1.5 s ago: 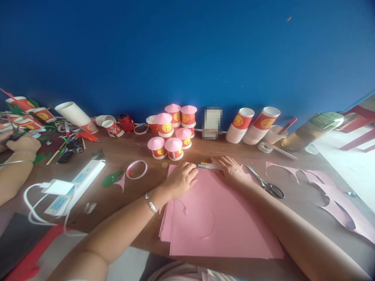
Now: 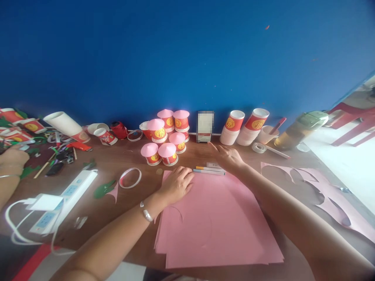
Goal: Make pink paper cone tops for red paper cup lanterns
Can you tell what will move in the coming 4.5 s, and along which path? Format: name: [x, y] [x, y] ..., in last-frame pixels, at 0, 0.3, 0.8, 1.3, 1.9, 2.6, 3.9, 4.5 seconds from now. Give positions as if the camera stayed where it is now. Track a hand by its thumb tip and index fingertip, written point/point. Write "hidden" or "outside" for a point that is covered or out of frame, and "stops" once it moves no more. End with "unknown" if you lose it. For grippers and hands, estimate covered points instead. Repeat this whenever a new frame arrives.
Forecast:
left hand: [192, 183]/[194, 178] [191, 182]/[195, 178] [192, 183]/[195, 177] [192, 183]/[195, 177] [189, 186]/[191, 183] [138, 194]/[140, 192] [163, 203]/[161, 195] [156, 204]/[158, 208]
right hand: [220, 153]/[210, 145] [220, 151]/[215, 147] [212, 170]/[207, 163] [214, 167]/[208, 159] [217, 173]/[210, 167] [232, 150]/[229, 146] [223, 189]/[221, 191] [218, 192]/[214, 190]

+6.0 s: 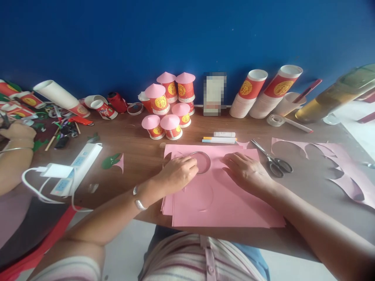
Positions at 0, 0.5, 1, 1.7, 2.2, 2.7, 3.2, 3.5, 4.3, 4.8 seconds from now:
white marker pen: [221, 140] [221, 140] [221, 140] [221, 140] [221, 140] [221, 140] [214, 141] [205, 152] [244, 147] [232, 158]
small blue pen cap: [206, 140] [206, 140] [206, 140] [206, 140] [206, 140] [206, 140] [204, 140] [189, 150] [155, 150] [157, 150]
left hand: [193, 169]/[189, 175] [189, 171]/[197, 147] [194, 171]/[202, 153] [190, 174]/[200, 151] [177, 175]/[183, 169] [208, 188]/[213, 168] [190, 168]/[194, 167] [185, 158]/[189, 150] [156, 151]/[156, 151] [156, 152]/[156, 145]
right hand: [225, 166]/[222, 164] [227, 165]/[222, 162] [226, 164]/[221, 160] [227, 165]/[220, 160] [258, 158]/[251, 151] [241, 150]/[237, 149] [226, 140]/[227, 145] [219, 153]/[216, 150] [244, 149]/[254, 147] [242, 149]/[240, 157]

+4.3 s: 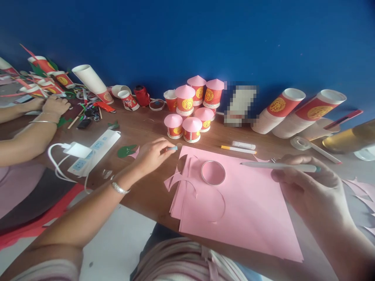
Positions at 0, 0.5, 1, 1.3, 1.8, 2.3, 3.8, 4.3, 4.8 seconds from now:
white marker pen: [280, 166] [261, 175] [257, 174] [252, 168] [204, 151] [198, 152] [233, 156] [248, 184] [241, 204]
left hand: [175, 150]/[174, 150] [173, 150]/[173, 143] [224, 233]/[230, 189] [216, 229]/[230, 184] [217, 230]/[229, 183] [218, 230]/[230, 183] [214, 233]/[229, 185] [215, 228]/[232, 182] [216, 228]/[231, 182]
right hand: [278, 169]/[288, 169] [274, 168]/[268, 175] [265, 168]/[261, 172] [262, 163]/[257, 166] [201, 146]/[214, 153] [194, 145]/[203, 152] [236, 153]/[237, 163] [245, 188]/[241, 188] [240, 213]/[237, 211]

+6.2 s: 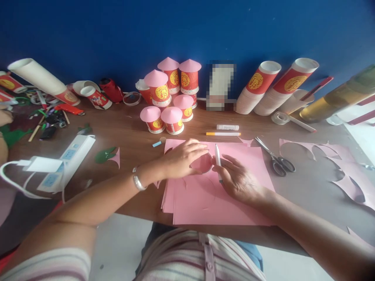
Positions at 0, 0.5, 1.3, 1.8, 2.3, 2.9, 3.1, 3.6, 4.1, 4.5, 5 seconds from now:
tape ring: [201, 162] [198, 165] [193, 168] [194, 168] [196, 166] [199, 165] [200, 166] [201, 165] [201, 164] [174, 153] [136, 163]
white marker pen: [219, 161] [220, 163] [180, 173] [181, 172] [189, 184] [207, 192] [212, 194] [235, 188] [235, 143] [233, 141] [228, 148]
left hand: [206, 173]/[213, 154] [198, 163]/[199, 160] [196, 167]/[200, 162] [203, 163]/[200, 161] unknown
right hand: [222, 172]/[211, 168] [224, 177]/[213, 171] [181, 180]/[180, 188] [183, 181]/[182, 187] [192, 194]/[192, 199] [210, 203]/[211, 205] [214, 201]/[215, 203] [235, 196]/[230, 197] [242, 145]/[241, 145] [241, 146]/[239, 145] [237, 148]/[233, 152]

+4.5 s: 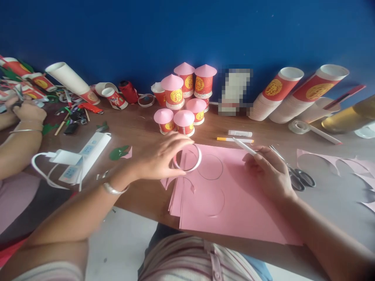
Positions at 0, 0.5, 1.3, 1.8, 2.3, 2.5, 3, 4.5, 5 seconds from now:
tape ring: [187, 157] [149, 163] [153, 160] stops
white marker pen: [247, 148] [240, 154] [237, 155] [238, 155] [238, 161] [234, 166] [231, 172] [247, 148] [247, 148]
small blue pen cap: [167, 145] [167, 145] [165, 146] [161, 144] [196, 156] [208, 164] [215, 168] [232, 145] [232, 145]
left hand: [185, 170]/[195, 147] [151, 171]/[157, 155] [166, 146]/[165, 148] [163, 145]/[163, 144] [192, 157]/[194, 155] [205, 164]/[210, 163] [213, 168]/[214, 168] [197, 181]/[192, 178] [214, 175]/[202, 189]
right hand: [255, 154]/[253, 152] [251, 156]/[245, 159] [251, 157]/[244, 157] [252, 156]/[244, 158] [250, 160]/[242, 163] [246, 164]/[238, 166] [246, 171]/[236, 171] [224, 183]/[226, 162] [229, 190]/[231, 202]

